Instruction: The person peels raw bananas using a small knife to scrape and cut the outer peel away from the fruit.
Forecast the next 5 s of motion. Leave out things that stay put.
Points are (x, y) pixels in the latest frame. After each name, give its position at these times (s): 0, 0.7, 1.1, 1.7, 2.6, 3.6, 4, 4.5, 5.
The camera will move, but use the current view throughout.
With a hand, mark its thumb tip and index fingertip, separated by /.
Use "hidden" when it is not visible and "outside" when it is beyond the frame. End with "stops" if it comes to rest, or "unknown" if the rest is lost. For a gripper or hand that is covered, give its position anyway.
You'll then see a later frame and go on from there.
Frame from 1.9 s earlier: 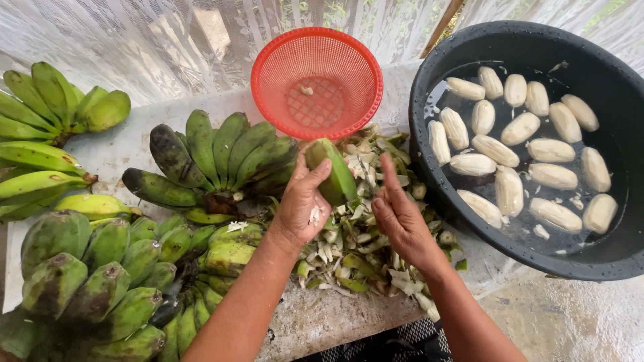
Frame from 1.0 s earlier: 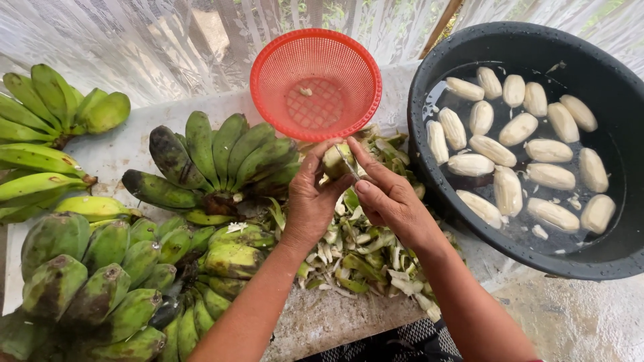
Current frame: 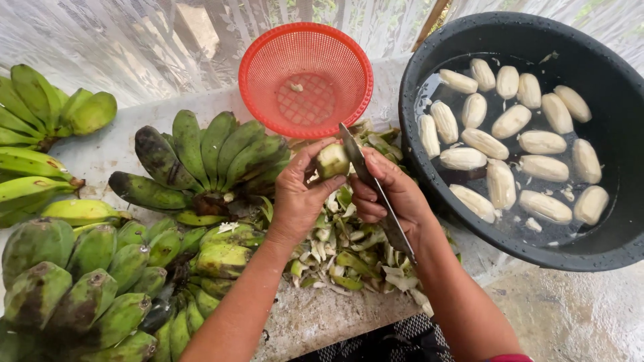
short green banana: (331, 163) (324, 157) (333, 165) (322, 157) (323, 161) (293, 143) (313, 150) (316, 155) (319, 154)
steel kitchen knife: (377, 191) (367, 205) (367, 201) (369, 216) (379, 199) (395, 212) (354, 207) (357, 198) (368, 213)
left hand: (347, 180)/(334, 141) (339, 172)/(328, 139) (348, 180)/(334, 143) (327, 168)/(319, 136) (324, 169)/(320, 137) (282, 144)/(293, 127) (292, 149)/(307, 133) (301, 152)/(313, 138) (310, 155)/(312, 132)
right hand: (375, 158)/(356, 151) (355, 181)/(344, 146) (358, 164)/(354, 165) (357, 191)/(348, 156) (375, 174)/(357, 167) (392, 187)/(381, 165) (343, 216)/(354, 159) (344, 210)/(345, 166) (367, 183)/(352, 163)

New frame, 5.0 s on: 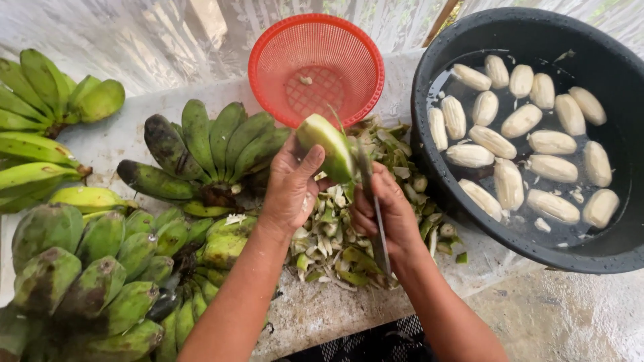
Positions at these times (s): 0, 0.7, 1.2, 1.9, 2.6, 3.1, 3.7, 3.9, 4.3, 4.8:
short green banana: (327, 148) (340, 151) (348, 159) (339, 154) (337, 152) (336, 155) (340, 157) (332, 150) (323, 152) (328, 157)
steel kitchen knife: (375, 208) (392, 202) (388, 196) (395, 207) (383, 205) (380, 202) (393, 206) (389, 213) (358, 201) (364, 192)
left hand: (319, 148)/(320, 125) (346, 170)/(335, 128) (352, 180)/(345, 143) (342, 172)/(336, 136) (339, 165)/(330, 130) (336, 169)/(331, 132) (333, 167)/(335, 132) (320, 154)/(324, 126) (318, 151)/(318, 127) (332, 158)/(327, 130)
right hand: (376, 178)/(360, 158) (382, 182)/(372, 138) (379, 176)/(366, 150) (389, 179)/(361, 155) (379, 176)/(358, 147) (373, 179)/(355, 155) (393, 165)/(372, 183) (385, 184)/(359, 163) (347, 209)/(356, 161) (363, 188)/(357, 168)

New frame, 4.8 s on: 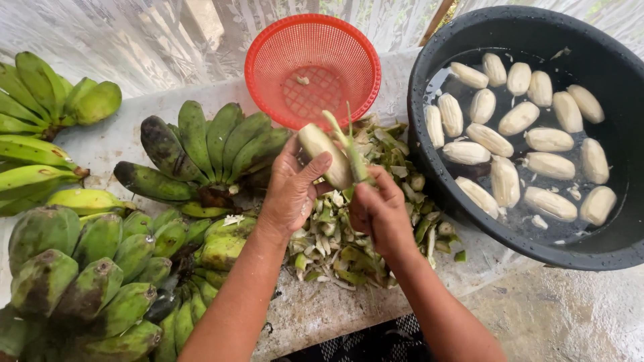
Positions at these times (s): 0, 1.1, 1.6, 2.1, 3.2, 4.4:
short green banana: (325, 157) (341, 158) (348, 169) (338, 162) (343, 159) (322, 150)
steel kitchen knife: (362, 191) (371, 208) (397, 203) (379, 215) (376, 212) (363, 198)
left hand: (329, 158)/(324, 129) (353, 182)/(341, 143) (357, 192)/(351, 149) (339, 173)/(334, 138) (357, 180)/(346, 138) (307, 151)/(319, 127)
right hand: (361, 187)/(354, 167) (358, 191)/(356, 148) (397, 174)/(373, 166) (368, 204)/(359, 164) (375, 176)/(362, 162) (351, 214)/(352, 158)

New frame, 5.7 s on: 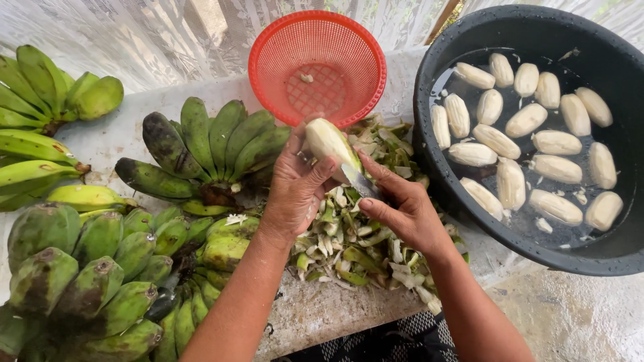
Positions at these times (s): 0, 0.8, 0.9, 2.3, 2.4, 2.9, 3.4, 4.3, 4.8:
short green banana: (332, 150) (325, 152) (324, 153) (323, 156) (323, 157) (333, 159) (342, 161) (346, 167) (337, 158)
steel kitchen knife: (371, 192) (359, 191) (356, 194) (362, 207) (361, 206) (401, 215) (375, 196) (399, 195) (378, 214)
left hand: (331, 161)/(320, 118) (334, 162)/(323, 127) (336, 162)/(323, 127) (304, 145)/(323, 131) (307, 145)/(326, 131) (316, 149)/(335, 126) (353, 173)/(348, 150) (354, 177)/(353, 147) (344, 166)/(339, 142)
right hand: (362, 202)/(362, 158) (348, 198)/(355, 153) (344, 195)/(352, 153) (349, 224)/(353, 170) (350, 222)/(350, 174) (394, 187)/(377, 153) (364, 186)/(358, 140) (397, 167)/(374, 159) (367, 186)/(355, 150)

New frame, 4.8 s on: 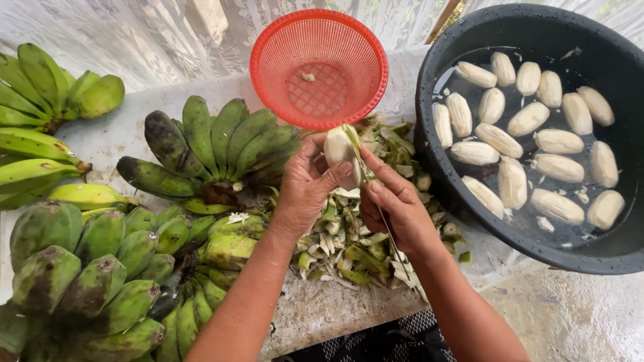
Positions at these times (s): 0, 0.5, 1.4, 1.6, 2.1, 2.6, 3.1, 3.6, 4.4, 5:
short green banana: (341, 157) (342, 157) (329, 167) (320, 153) (332, 154) (333, 153) (334, 162) (331, 160) (321, 146) (324, 150)
steel kitchen knife: (381, 213) (380, 202) (413, 212) (406, 226) (381, 217) (377, 213) (387, 210) (397, 218) (368, 208) (377, 223)
left hand: (349, 165)/(343, 141) (359, 169)/(348, 142) (321, 162)/(337, 138) (306, 149)/(319, 119) (328, 162)/(323, 131) (333, 163)/(325, 133) (333, 175)/(329, 141) (317, 155)/(326, 130) (309, 146)/(313, 122) (312, 150)/(316, 120)
right hand: (371, 185)/(359, 149) (376, 174)/(363, 159) (412, 184)/(382, 163) (393, 200)/(380, 176) (365, 198)/(360, 156) (363, 194)/(359, 157) (386, 189)/(365, 171) (399, 190)/(370, 172) (354, 211)/(359, 162) (368, 202)/(361, 173)

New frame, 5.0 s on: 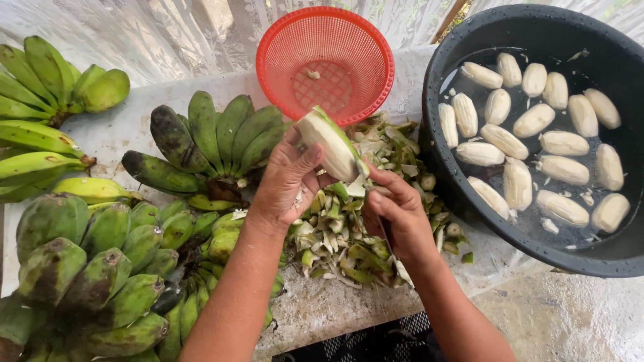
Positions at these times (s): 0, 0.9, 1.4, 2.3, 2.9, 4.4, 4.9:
short green banana: (329, 147) (359, 170) (360, 166) (353, 161) (319, 140) (346, 165) (351, 171)
steel kitchen knife: (381, 221) (394, 211) (397, 207) (381, 208) (401, 223) (377, 194) (383, 195)
left hand: (318, 146)/(322, 116) (361, 184)/(357, 155) (368, 181)/(366, 147) (369, 171)/(355, 140) (304, 131)/(315, 115) (340, 158)/(350, 135) (346, 163)/(354, 134)
right hand: (373, 199)/(366, 170) (386, 199)/(377, 156) (398, 178)/(387, 170) (384, 171)/(370, 163) (411, 195)/(384, 168) (368, 211)/(363, 173) (381, 207)/(369, 171)

